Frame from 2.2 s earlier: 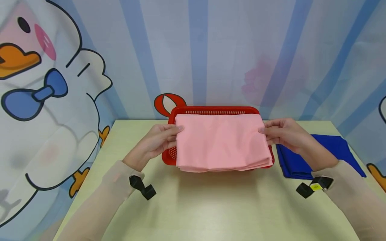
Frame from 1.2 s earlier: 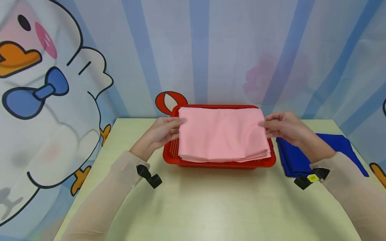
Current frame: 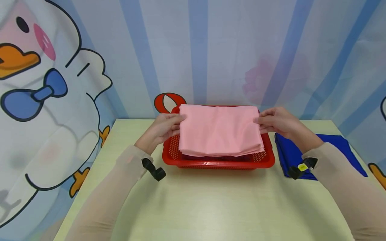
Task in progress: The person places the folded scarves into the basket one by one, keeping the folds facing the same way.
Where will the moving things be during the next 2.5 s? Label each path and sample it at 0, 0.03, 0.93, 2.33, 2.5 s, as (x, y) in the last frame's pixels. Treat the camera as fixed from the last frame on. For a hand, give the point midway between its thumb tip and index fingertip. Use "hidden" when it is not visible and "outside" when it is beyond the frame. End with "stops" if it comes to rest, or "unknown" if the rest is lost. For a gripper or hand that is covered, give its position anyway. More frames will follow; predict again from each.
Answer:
right hand: (250, 119) (249, 119) (247, 118) (241, 123) (241, 123)

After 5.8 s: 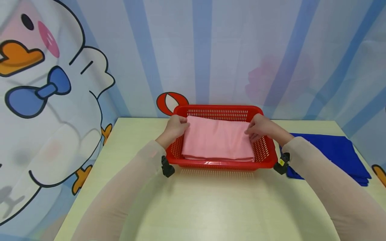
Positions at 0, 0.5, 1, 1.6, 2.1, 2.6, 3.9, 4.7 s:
left hand: (189, 121) (189, 118) (187, 118) (182, 115) (177, 114) (176, 115) (174, 119) (173, 120)
right hand: (240, 132) (241, 130) (244, 129) (252, 127) (264, 126) (273, 132) (284, 154) (282, 166)

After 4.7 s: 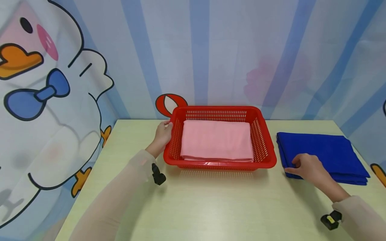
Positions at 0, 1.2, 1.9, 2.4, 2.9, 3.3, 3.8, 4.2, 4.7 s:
right hand: (282, 165) (281, 168) (283, 167) (284, 168) (284, 171) (285, 172) (286, 174) (287, 176) (288, 179)

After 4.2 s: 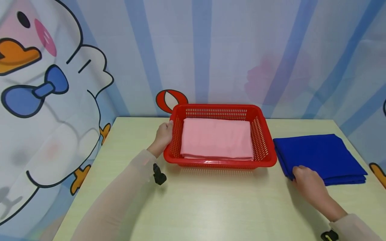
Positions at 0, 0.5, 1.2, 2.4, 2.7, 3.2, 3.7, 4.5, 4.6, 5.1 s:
folded blue scarf: (318, 159) (318, 160) (319, 162) (319, 167) (319, 168) (320, 170) (320, 172) (318, 176) stops
right hand: (287, 175) (288, 178) (290, 181) (291, 190) (293, 192) (294, 194) (294, 198) (293, 202) (293, 203) (293, 207)

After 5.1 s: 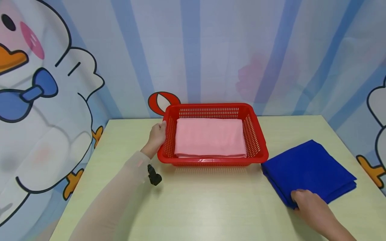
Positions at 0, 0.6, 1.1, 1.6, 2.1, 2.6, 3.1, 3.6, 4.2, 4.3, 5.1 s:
folded blue scarf: (308, 173) (307, 177) (307, 178) (306, 180) (304, 183) (302, 187) (301, 190) (298, 192) (295, 195) (294, 195) (287, 198)
right hand: (285, 201) (283, 205) (283, 207) (282, 207) (278, 210) (272, 212) (268, 213) (264, 214) (257, 215) (257, 215) (249, 217)

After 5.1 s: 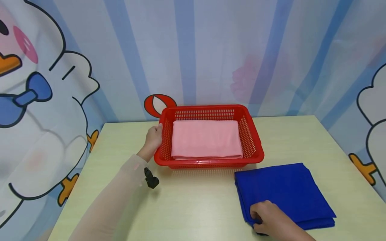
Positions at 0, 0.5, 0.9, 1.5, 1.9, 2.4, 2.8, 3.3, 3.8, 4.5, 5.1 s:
folded blue scarf: (283, 197) (279, 198) (275, 199) (269, 200) (264, 201) (260, 202) (256, 202) (251, 203) (246, 204) (240, 204) (236, 204)
right hand: (246, 217) (241, 218) (238, 218) (232, 220) (227, 221) (223, 222) (219, 222) (215, 223) (210, 223) (203, 223) (199, 222)

